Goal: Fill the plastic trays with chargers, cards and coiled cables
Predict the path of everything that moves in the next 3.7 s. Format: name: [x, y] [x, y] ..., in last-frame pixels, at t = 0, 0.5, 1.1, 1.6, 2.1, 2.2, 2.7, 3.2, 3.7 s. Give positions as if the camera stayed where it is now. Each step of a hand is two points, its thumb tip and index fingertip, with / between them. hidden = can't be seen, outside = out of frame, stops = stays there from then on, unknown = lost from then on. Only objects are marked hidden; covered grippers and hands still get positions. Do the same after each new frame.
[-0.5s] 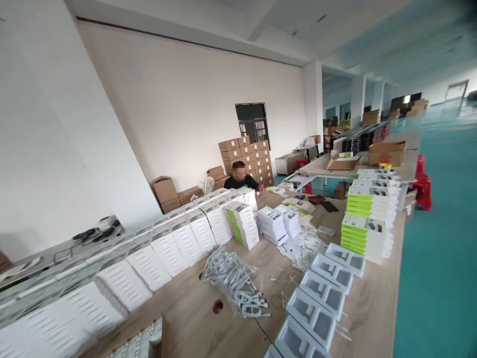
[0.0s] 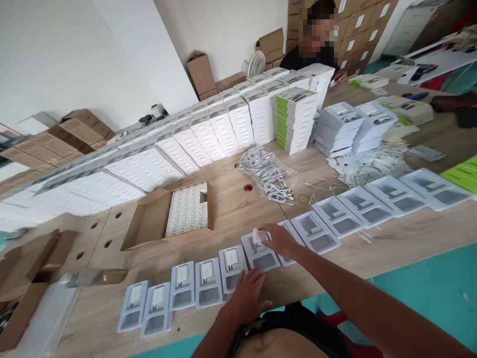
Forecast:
white charger: hidden hidden hidden hidden [189, 244] [195, 268] [262, 270] [282, 233] [283, 236]
white charger: hidden hidden hidden hidden [191, 252] [197, 277] [259, 286] [299, 270] [308, 236]
white charger: hidden hidden hidden hidden [184, 260] [183, 282] [246, 292] [303, 269] [312, 251]
left hand: [272, 304]/[268, 273] [274, 304]/[264, 269] [199, 312]/[207, 300] [167, 304]/[177, 297] [168, 261]/[181, 258] [180, 258]/[194, 259] [247, 256]/[260, 267] [296, 244]/[299, 251] [306, 222]/[317, 231]
right hand: [265, 240]/[259, 230] [259, 244]/[254, 241] [206, 217]/[193, 206] [207, 216]/[193, 203] [184, 259]/[171, 230] [188, 284]/[173, 251] [258, 271]/[258, 261] [289, 236]/[281, 230] [319, 234]/[309, 226]

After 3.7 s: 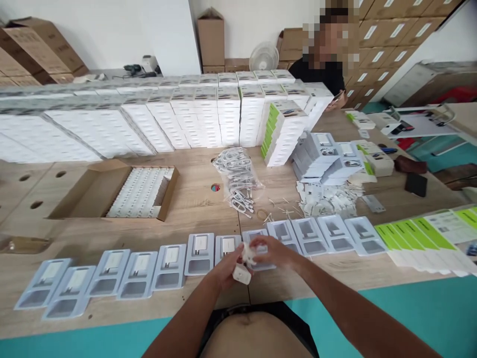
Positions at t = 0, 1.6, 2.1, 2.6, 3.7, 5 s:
white charger: [248, 254] [255, 239] stops
white charger: [241, 273] [289, 229] hidden hidden [276, 227] [276, 227]
white charger: hidden hidden hidden hidden [219, 268] [302, 220]
white charger: hidden hidden hidden hidden [218, 279] [324, 221]
white charger: hidden hidden hidden hidden [211, 286] [364, 217]
left hand: [245, 245]/[254, 255] [297, 284]/[292, 254] unknown
right hand: [253, 258]/[249, 247] [288, 234]/[282, 229] [231, 229]/[226, 228] [152, 218]/[145, 206] [227, 288]/[225, 267] [364, 224]/[359, 217]

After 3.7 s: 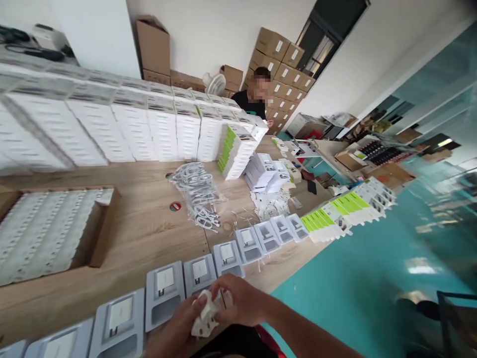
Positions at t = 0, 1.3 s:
white charger: [209, 301] [265, 227]
white charger: [206, 315] [278, 224]
white charger: [201, 328] [298, 216]
left hand: [208, 294]/[218, 297] [298, 230]/[293, 230]
right hand: [220, 320]/[213, 297] [300, 221]/[296, 216]

